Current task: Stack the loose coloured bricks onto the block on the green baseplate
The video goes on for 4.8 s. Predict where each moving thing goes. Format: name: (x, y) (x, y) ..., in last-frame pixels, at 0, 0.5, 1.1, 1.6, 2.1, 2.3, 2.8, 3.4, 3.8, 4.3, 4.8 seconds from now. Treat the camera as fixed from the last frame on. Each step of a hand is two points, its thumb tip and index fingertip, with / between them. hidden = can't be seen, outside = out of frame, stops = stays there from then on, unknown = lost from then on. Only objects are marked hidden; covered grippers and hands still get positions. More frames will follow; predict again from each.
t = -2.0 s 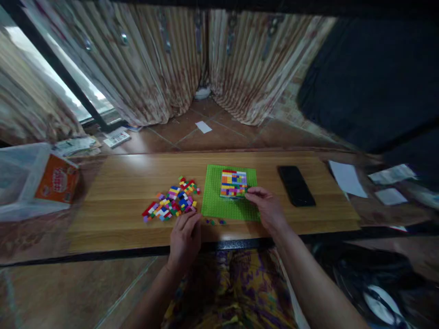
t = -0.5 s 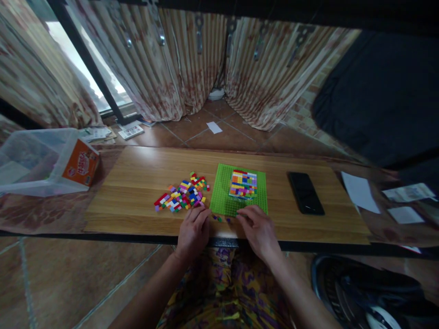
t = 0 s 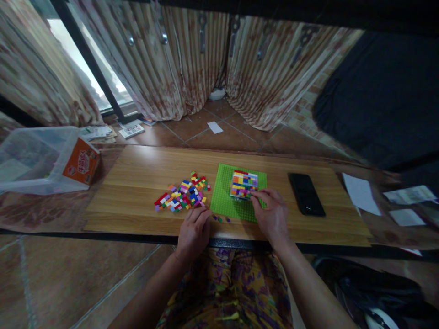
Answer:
small purple brick: (228, 219) (228, 219) (228, 219) (228, 219) (227, 218) (238, 209) (246, 194) stops
right hand: (253, 197)/(249, 195) (254, 194)/(254, 191) (252, 192)/(253, 191) (248, 205)/(245, 204) (231, 219)/(227, 219) (241, 208)/(236, 206) (249, 195)/(246, 193) (249, 193)/(248, 192) (247, 194)/(254, 191) (244, 208)/(243, 205) (222, 222)/(219, 221)

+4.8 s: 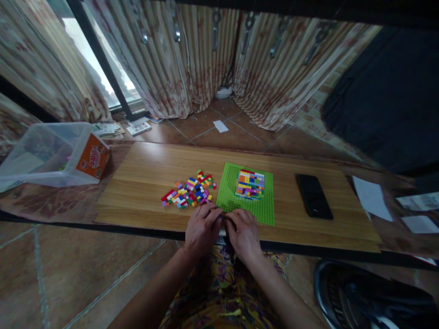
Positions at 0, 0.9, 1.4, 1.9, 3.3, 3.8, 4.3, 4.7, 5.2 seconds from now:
small green brick: (224, 217) (253, 192) (248, 194) (248, 193) hidden hidden hidden hidden hidden
left hand: (220, 219)/(224, 212) (221, 220)/(224, 217) (221, 220)/(223, 217) (221, 220)/(224, 217) (250, 191)/(251, 190) (247, 188)/(250, 184) (246, 192)/(252, 186) (209, 201)/(212, 194) (210, 195)/(212, 197)
right hand: (227, 220)/(224, 219) (257, 194)/(252, 193) (251, 195)/(246, 193) (252, 193)/(255, 190) (269, 196)/(267, 194) (251, 184)/(262, 182) (250, 186)/(258, 184) (250, 187)/(257, 186) (271, 195)/(269, 193)

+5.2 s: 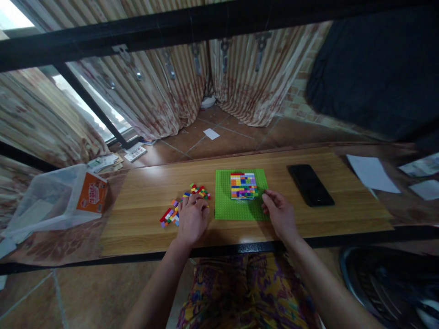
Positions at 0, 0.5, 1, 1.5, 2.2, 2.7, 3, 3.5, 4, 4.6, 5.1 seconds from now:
small pink brick: hidden hidden (229, 193) (235, 191) (237, 191) stops
left hand: (206, 207)/(208, 208) (210, 207)/(210, 211) (227, 195)/(233, 193) (233, 194)/(239, 191) (238, 190)/(231, 187) (241, 191)/(233, 189) (241, 191)/(232, 189) (239, 189)/(233, 190) (192, 224)/(193, 222) (186, 218)/(190, 214) (198, 210)/(201, 208)
right hand: (263, 194)/(263, 192) (262, 199)/(260, 195) (262, 200)/(258, 197) (261, 201)/(257, 198) (261, 201)/(256, 199) (261, 201)/(256, 199) (260, 202)/(256, 199) stops

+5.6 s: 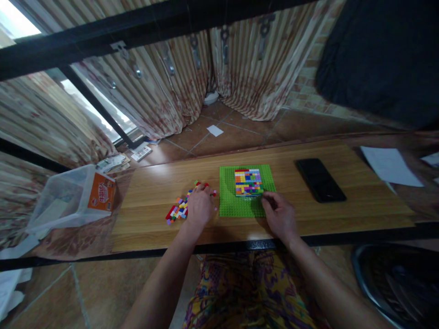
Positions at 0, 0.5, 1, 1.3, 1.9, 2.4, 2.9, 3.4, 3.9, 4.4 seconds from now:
left hand: (209, 196)/(213, 196) (241, 193)/(246, 190) (244, 190)/(248, 189) (245, 190)/(249, 188) (245, 191)/(248, 190) (246, 194)/(249, 192) (219, 217)/(223, 211) (211, 212)/(213, 209) (178, 216)/(182, 207) (170, 223)/(170, 215)

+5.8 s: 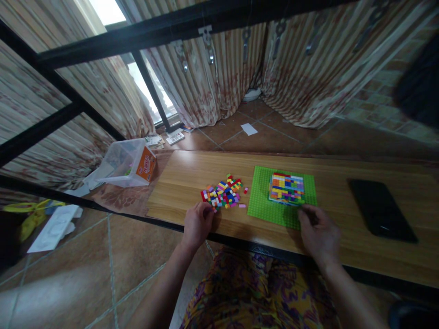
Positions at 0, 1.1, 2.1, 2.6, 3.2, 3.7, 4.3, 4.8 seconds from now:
small yellow brick: hidden hidden hidden (238, 197) (265, 195) (269, 194) (279, 208) (279, 222)
left hand: (212, 212)/(213, 212) (226, 214)/(227, 209) (220, 197)/(222, 194) (239, 198)/(240, 197) (266, 202)/(268, 195) (268, 200)/(269, 193) (277, 215)/(281, 206) (281, 224)/(277, 217)
right hand: (300, 211)/(300, 208) (300, 212)/(300, 208) (300, 211)/(299, 208) (301, 210)/(299, 207) (302, 209)/(299, 206) (302, 209)/(299, 205) (283, 212)/(278, 212) (282, 221)/(278, 224)

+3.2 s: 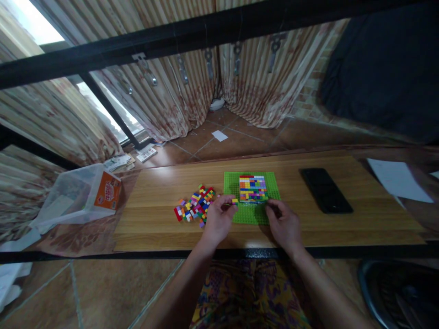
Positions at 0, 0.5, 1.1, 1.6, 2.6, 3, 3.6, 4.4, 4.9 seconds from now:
small yellow brick: (235, 201) (238, 199) (245, 212) (247, 226) (256, 210) (247, 198) (243, 193) stops
left hand: (236, 208)/(237, 200) (238, 205)/(238, 198) (244, 219)/(246, 210) (250, 228)/(246, 221) (240, 222)/(242, 215) (249, 221)/(246, 199) (247, 215)/(245, 192) stops
right hand: (268, 207)/(266, 203) (268, 207)/(266, 203) (248, 215)/(245, 216) (249, 224)/(248, 227) (260, 209)/(256, 207) (252, 201)/(249, 199) (247, 194)/(245, 193) (248, 195)/(246, 193) (246, 191)/(246, 189)

